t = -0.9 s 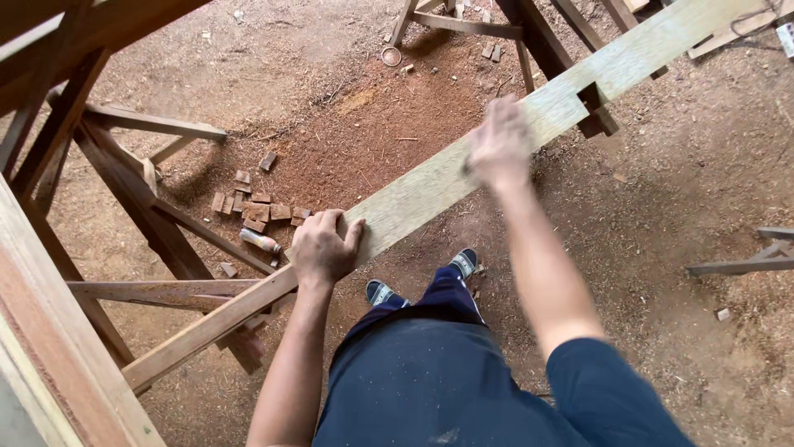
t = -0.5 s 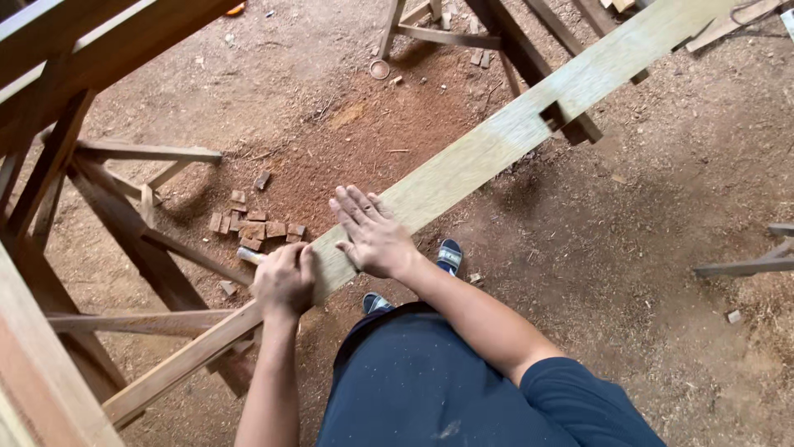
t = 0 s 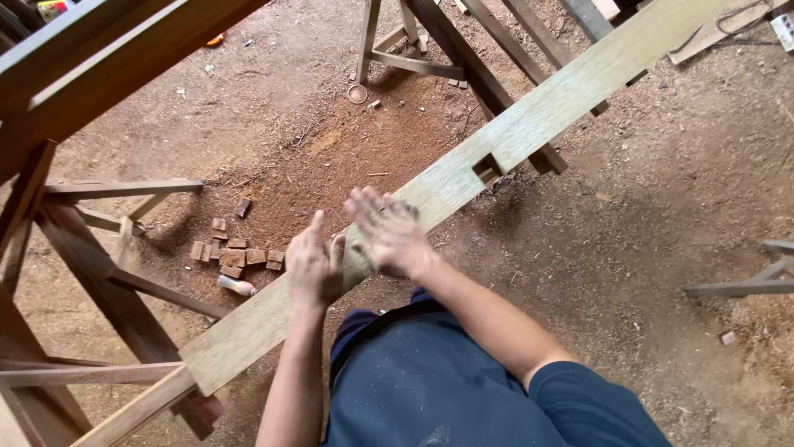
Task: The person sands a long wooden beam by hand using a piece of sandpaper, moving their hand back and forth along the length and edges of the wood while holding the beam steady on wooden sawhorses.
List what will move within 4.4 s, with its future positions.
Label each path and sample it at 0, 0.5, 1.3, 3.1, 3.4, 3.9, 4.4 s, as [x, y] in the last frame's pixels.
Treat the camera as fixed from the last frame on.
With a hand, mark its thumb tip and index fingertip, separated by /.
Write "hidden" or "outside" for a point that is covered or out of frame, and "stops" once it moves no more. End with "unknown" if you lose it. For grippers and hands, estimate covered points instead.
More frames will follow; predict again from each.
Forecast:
long pale notched wooden beam: [471, 163] [467, 168] [467, 174] [412, 181] [399, 188] [423, 154] [440, 147]
small piece of sandpaper: [376, 226] [407, 195] [416, 202] [604, 57] [588, 44] [530, 101] [543, 79]
left hand: [336, 238]/[311, 217] [340, 241]/[329, 232] [409, 254]/[379, 198] [438, 226]/[392, 160] [401, 239]/[366, 179] [399, 217]/[385, 158] [390, 175]/[384, 172]
right hand: [369, 227]/[367, 181] [394, 204]/[399, 170] [397, 211]/[404, 167] [589, 25]/[587, 40] [558, 46]/[584, 4] [505, 116]/[506, 94] [522, 107]/[531, 72]

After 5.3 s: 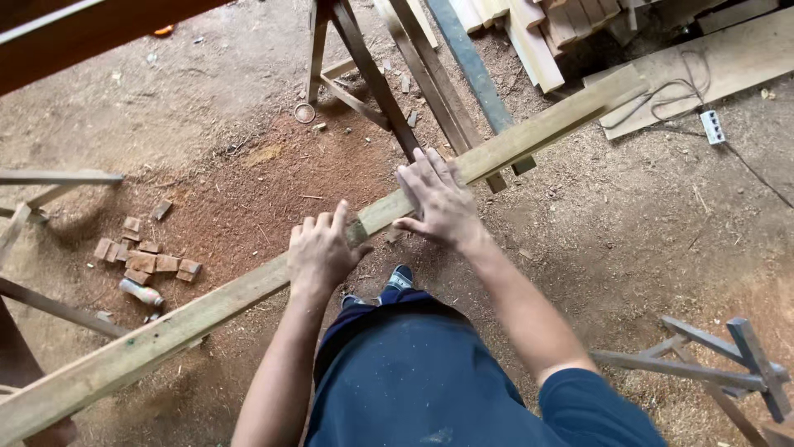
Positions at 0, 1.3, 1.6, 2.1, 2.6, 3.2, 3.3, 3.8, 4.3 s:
long pale notched wooden beam: [355, 228] [320, 251] [301, 252] [304, 253] [308, 249] [297, 249] [297, 254] [295, 252] [308, 265]
small piece of sandpaper: [428, 184] [531, 135] [551, 118] [587, 98] [560, 117] [610, 108] [555, 130] [597, 112] [542, 133]
left hand: [374, 248]/[343, 202] [417, 226]/[384, 185] [443, 207]/[410, 171] [472, 185]/[453, 158] [489, 183]/[459, 138] [497, 159]/[492, 145] [500, 158]/[491, 144] [497, 161]/[489, 147] [494, 156]/[489, 153]
right hand: [394, 227]/[407, 160] [522, 143]/[509, 127] [524, 127]/[513, 116] [570, 120]/[561, 95] [548, 132]/[533, 122] [591, 132]/[576, 117] [556, 157]/[542, 143] [584, 131]/[569, 109] [562, 147]/[545, 123]

